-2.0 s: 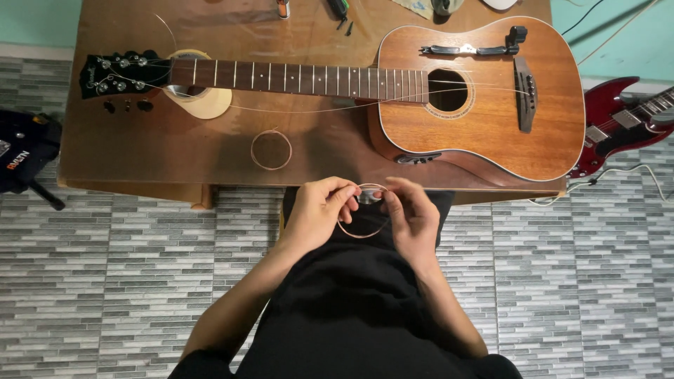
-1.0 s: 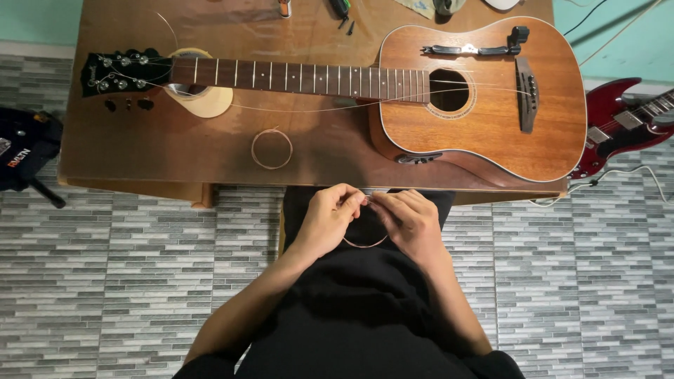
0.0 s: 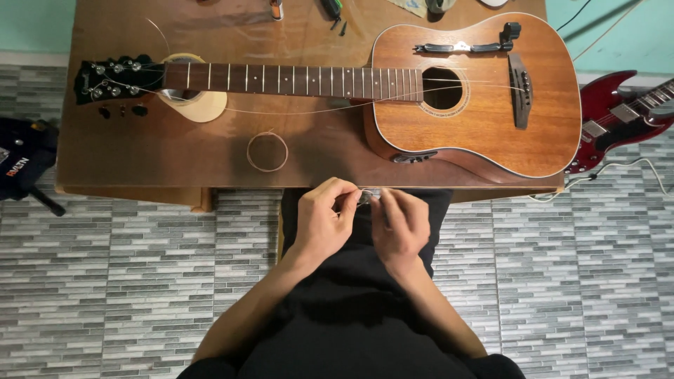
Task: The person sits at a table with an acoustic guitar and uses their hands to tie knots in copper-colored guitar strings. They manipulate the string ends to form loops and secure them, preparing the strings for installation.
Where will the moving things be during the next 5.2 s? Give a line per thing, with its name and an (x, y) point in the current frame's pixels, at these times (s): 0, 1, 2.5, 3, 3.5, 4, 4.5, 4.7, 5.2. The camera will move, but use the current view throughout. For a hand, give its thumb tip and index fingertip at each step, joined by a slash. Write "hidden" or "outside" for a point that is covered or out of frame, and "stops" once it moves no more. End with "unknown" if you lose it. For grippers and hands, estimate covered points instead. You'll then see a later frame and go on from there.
coiled copper guitar string: (364, 202) (362, 211) (361, 210) (364, 215) (364, 215) (367, 215) stops
left hand: (358, 191)/(357, 197) (357, 194)/(359, 201) (356, 193)/(360, 200) (363, 199)/(365, 206) (366, 201)/(368, 205) (369, 197)/(374, 191) (374, 190)/(379, 192) (375, 189)/(372, 191) (371, 196)/(368, 198)
right hand: (374, 196)/(381, 190) (371, 200)/(380, 182) (380, 200)/(381, 195) (383, 199)/(384, 197) (377, 202)/(380, 194) (390, 197)/(388, 189) (392, 196)/(388, 186) (385, 198)/(385, 191) (382, 196)/(382, 192)

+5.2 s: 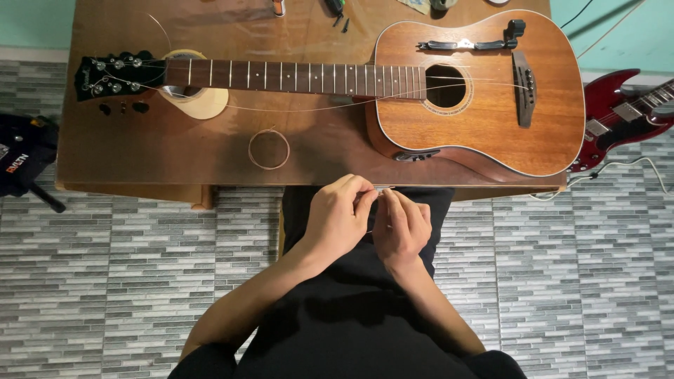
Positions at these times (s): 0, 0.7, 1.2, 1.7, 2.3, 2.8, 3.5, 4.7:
coiled copper guitar string: (374, 212) (365, 216) (365, 216) (365, 218) (370, 218) (370, 217) (373, 221) (282, 124)
left hand: (373, 193)/(370, 195) (373, 204)/(372, 204) (372, 194)/(371, 195) (371, 203)/(370, 200) (373, 196)/(373, 196) (372, 202)/(367, 212) (373, 211)/(372, 220) (207, 181)/(211, 173)
right hand: (385, 194)/(384, 189) (381, 209)/(374, 214) (380, 200)/(377, 197) (382, 199)/(375, 206) (377, 197)/(378, 198) (380, 205)/(373, 211) (381, 215)/(378, 219) (296, 126)/(298, 124)

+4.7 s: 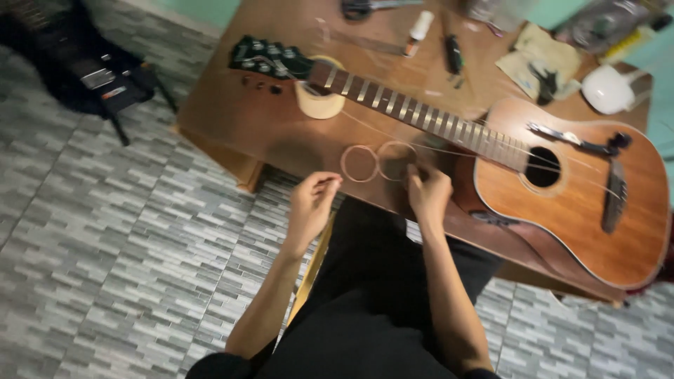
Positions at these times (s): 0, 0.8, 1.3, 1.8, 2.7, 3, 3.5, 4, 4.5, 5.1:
coiled copper guitar string: (397, 161) (447, 180) stops
long copper guitar string: (405, 143) (402, 148) (408, 150) (405, 152) (398, 154) (400, 147) (400, 147) (399, 155) (384, 189) (483, 289)
left hand: (337, 181)/(340, 176) (277, 134)/(279, 134) (269, 55)/(271, 72) (282, 65)/(278, 71) (285, 67)/(283, 71) (274, 67)/(282, 73) (282, 66)/(287, 64) (296, 58)/(301, 61) (262, 176)/(266, 181) (467, 272)/(478, 272)
right hand: (412, 167)/(412, 167) (411, 145)/(413, 151) (413, 144)/(419, 151) (413, 145)/(417, 152) (381, 142)/(384, 144) (384, 134)/(388, 142) (385, 133)/(387, 139) (373, 141)/(378, 140) (342, 212)/(338, 198) (462, 280)/(462, 272)

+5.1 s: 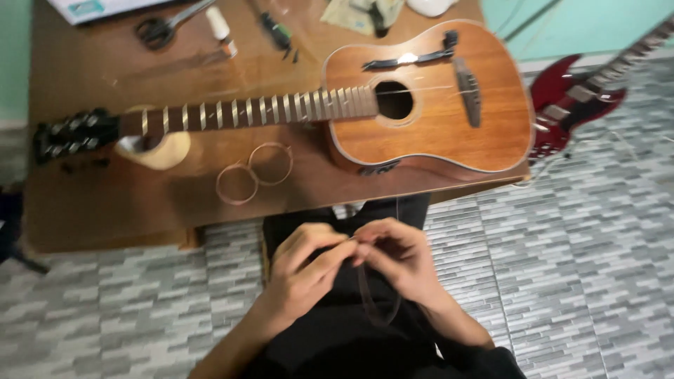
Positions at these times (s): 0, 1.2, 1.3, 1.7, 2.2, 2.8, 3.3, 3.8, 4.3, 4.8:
long copper guitar string: (397, 242) (444, 204) (444, 205) (446, 208) (437, 210) (446, 214) (428, 211) (456, 214) (439, 212) (460, 219)
left hand: (345, 246)/(354, 242) (404, 223)/(405, 220) (403, 224)/(405, 224) (389, 221)/(389, 221) (390, 237)/(390, 234) (373, 235)/(376, 239) (387, 216)/(389, 219) (388, 219)/(389, 219) (392, 219)/(392, 218) (393, 225)/(391, 227)
right hand: (358, 249)/(358, 240) (412, 227)/(408, 222) (409, 227)/(405, 226) (399, 223)/(393, 219) (396, 237)/(398, 235) (383, 232)/(381, 229) (390, 229)/(395, 222) (410, 231)/(400, 230) (408, 230)/(409, 223) (391, 222)/(385, 227)

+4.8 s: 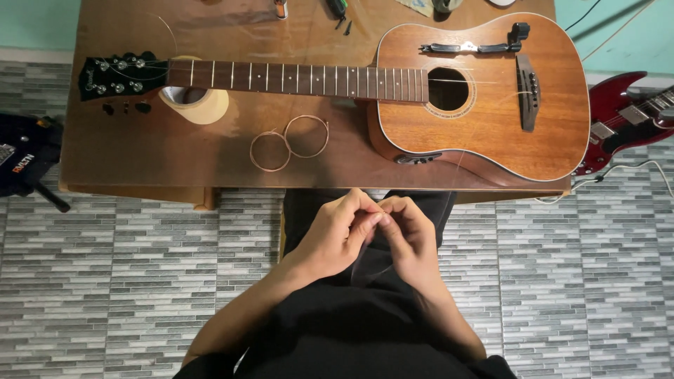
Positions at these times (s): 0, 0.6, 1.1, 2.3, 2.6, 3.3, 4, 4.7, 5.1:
long copper guitar string: (447, 207) (399, 206) (398, 215) (387, 214) (389, 215) (387, 215) (389, 218) (391, 216) (380, 214)
left hand: (378, 216)/(376, 218) (368, 220)/(366, 217) (390, 242)/(391, 233) (390, 255)/(392, 252) (382, 250)/(375, 253) (375, 243)/(367, 247) (380, 244)/(372, 246) (379, 237)/(368, 240) (382, 252)/(373, 256)
right hand: (376, 213)/(370, 219) (379, 223)/(375, 224) (400, 239)/(397, 235) (400, 252)/(405, 247) (400, 253)/(414, 251) (398, 248)/(399, 244) (399, 254)/(398, 253) (402, 255)/(401, 255) (396, 257)/(407, 262)

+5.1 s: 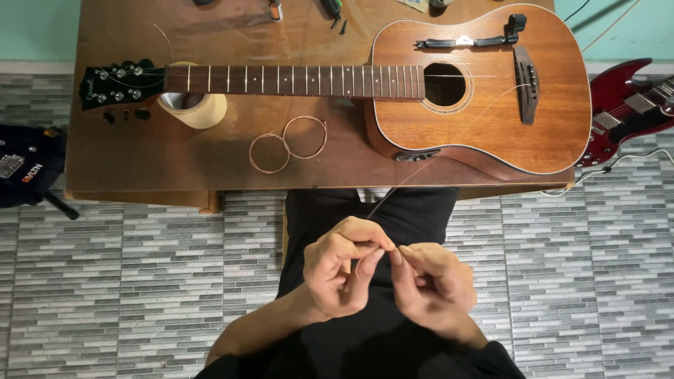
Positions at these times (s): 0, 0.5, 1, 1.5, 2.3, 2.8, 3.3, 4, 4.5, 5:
long copper guitar string: (374, 213) (377, 214) (386, 216) (379, 218) (376, 230) (379, 223) (369, 215) (363, 212) (366, 210) (359, 210)
left hand: (376, 250)/(367, 255) (378, 254)/(369, 254) (367, 240)/(357, 242) (368, 244)/(355, 243) (358, 242)/(355, 247) (377, 243)/(372, 240) (377, 256)/(378, 249) (387, 262)/(390, 256) (395, 266)/(394, 252) (387, 265)/(396, 263)
right hand: (393, 255)/(403, 260) (399, 254)/(411, 253) (401, 250)/(410, 244) (401, 255)/(397, 248) (393, 241)/(395, 239) (389, 247)/(393, 239) (394, 251)/(397, 245) (408, 260)/(414, 258) (416, 263)/(422, 259) (416, 265)/(420, 263)

